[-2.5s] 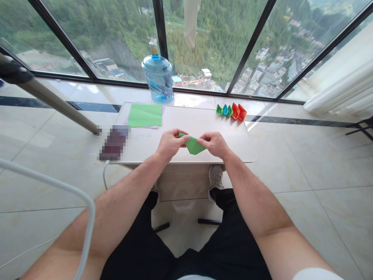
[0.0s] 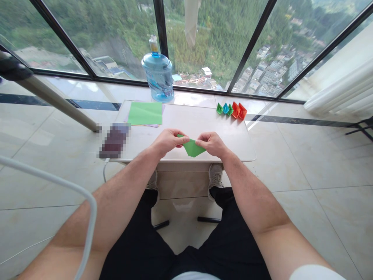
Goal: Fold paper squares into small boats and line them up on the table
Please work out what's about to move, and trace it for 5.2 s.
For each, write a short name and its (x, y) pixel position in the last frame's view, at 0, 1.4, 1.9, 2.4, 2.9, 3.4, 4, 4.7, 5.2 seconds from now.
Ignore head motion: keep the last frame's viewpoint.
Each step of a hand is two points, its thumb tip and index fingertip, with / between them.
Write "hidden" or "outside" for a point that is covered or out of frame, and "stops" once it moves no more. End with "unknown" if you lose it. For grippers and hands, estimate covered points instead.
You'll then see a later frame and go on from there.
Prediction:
partly folded green paper: (192, 146) (191, 145) (190, 144) (188, 140) (188, 139) (189, 133) (189, 133) (190, 133) (190, 129)
left hand: (193, 138)/(187, 140) (190, 139)/(190, 141) (189, 140)/(190, 141) (185, 136)/(186, 138) (183, 134)/(184, 136) (186, 134)/(185, 135) (190, 130)/(186, 130) (192, 131)/(189, 129) (195, 134)/(188, 125)
right hand: (196, 142)/(198, 145) (193, 141)/(193, 144) (191, 140)/(192, 143) (192, 137)/(193, 139) (196, 135)/(199, 137) (199, 126)/(203, 130) (185, 136)/(187, 133) (193, 135)/(187, 129) (194, 135)/(190, 133)

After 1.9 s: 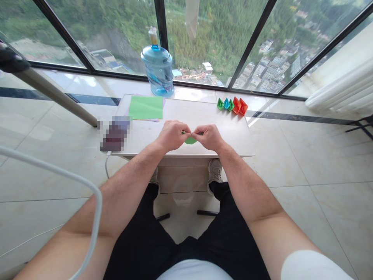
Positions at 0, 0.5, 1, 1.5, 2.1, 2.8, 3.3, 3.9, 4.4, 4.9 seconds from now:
partly folded green paper: (190, 138) (189, 135) (188, 133) (189, 128) (189, 128) (190, 128) (191, 124) (193, 125) (192, 133) (189, 133)
left hand: (190, 134)/(190, 136) (186, 131)/(186, 133) (184, 129)/(184, 131) (187, 128)/(185, 130) (191, 124)/(187, 124) (192, 126)/(189, 124) (195, 129)/(189, 120) (199, 130)/(196, 122) (195, 129)/(196, 125) (198, 126)/(196, 128)
right hand: (192, 135)/(192, 138) (193, 132)/(194, 134) (197, 129)/(199, 132) (199, 120)/(203, 124) (185, 131)/(187, 127) (193, 130)/(188, 124) (194, 130)/(190, 128) (193, 128)/(194, 128) (194, 127)/(190, 126) (195, 129)/(189, 122)

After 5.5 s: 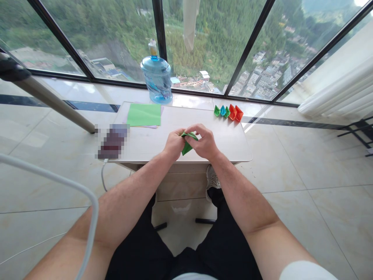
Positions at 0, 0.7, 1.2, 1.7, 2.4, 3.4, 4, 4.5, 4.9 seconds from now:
partly folded green paper: (188, 142) (190, 141) (188, 141) (183, 131) (186, 131) (181, 131) (183, 135) (184, 145) (184, 147)
left hand: (194, 137)/(191, 135) (190, 130)/(187, 133) (187, 131)/(186, 130) (180, 129)/(179, 118) (183, 127)/(180, 118) (180, 132)/(182, 127) (181, 126)/(188, 129) (187, 135)/(186, 137) (188, 141)/(186, 138)
right hand: (188, 137)/(186, 135) (191, 133)/(191, 134) (191, 138)/(188, 140) (190, 128)/(190, 127) (188, 130)/(193, 129) (186, 133)/(191, 130) (190, 134)/(191, 134) (188, 139)/(189, 137) (188, 140)/(190, 138)

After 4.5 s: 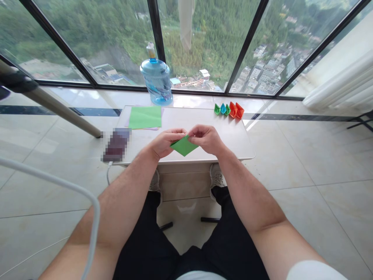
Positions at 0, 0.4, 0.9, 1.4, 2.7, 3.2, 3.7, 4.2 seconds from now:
left hand: (187, 136)/(186, 137) (188, 141)/(186, 138) (188, 134)/(185, 134) (189, 134)/(186, 135) (187, 132)/(186, 132) (187, 131)/(182, 129) (188, 134)/(185, 132) (187, 131)/(185, 130)

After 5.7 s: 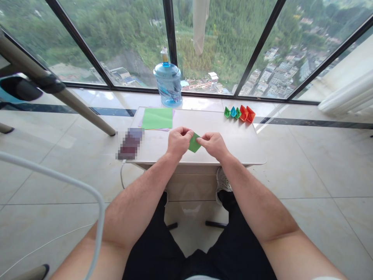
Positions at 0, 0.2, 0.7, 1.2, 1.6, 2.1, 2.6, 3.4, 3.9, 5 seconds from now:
partly folded green paper: (194, 142) (192, 141) (199, 144) (203, 144) (202, 149) (194, 125) (195, 126) (199, 128) (195, 133) (196, 135)
left hand: (193, 132)/(192, 134) (191, 131)/(190, 134) (196, 137)/(192, 139) (194, 143)/(194, 144) (197, 151)/(193, 151) (192, 132)/(190, 134) (194, 131)/(190, 136) (200, 134)/(195, 139) (199, 131)/(194, 131) (202, 134)/(199, 132)
right hand: (196, 139)/(200, 144) (196, 140)/(201, 146) (202, 139)/(206, 140) (204, 134)/(205, 130) (201, 140)/(197, 134) (199, 135)/(199, 125) (199, 135)/(199, 124) (206, 125)/(207, 134) (200, 129)/(202, 137) (199, 132)/(201, 138)

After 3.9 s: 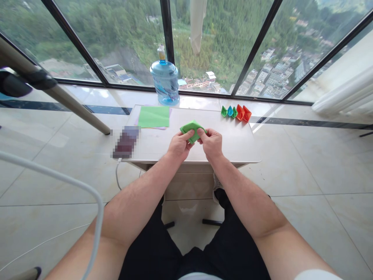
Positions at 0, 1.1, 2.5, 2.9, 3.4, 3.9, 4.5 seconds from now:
left hand: (196, 130)/(191, 130) (199, 133)/(196, 130) (200, 134)/(195, 135) (198, 133)/(194, 134) (198, 134)/(194, 136) (201, 135)/(196, 138) (202, 133)/(193, 133)

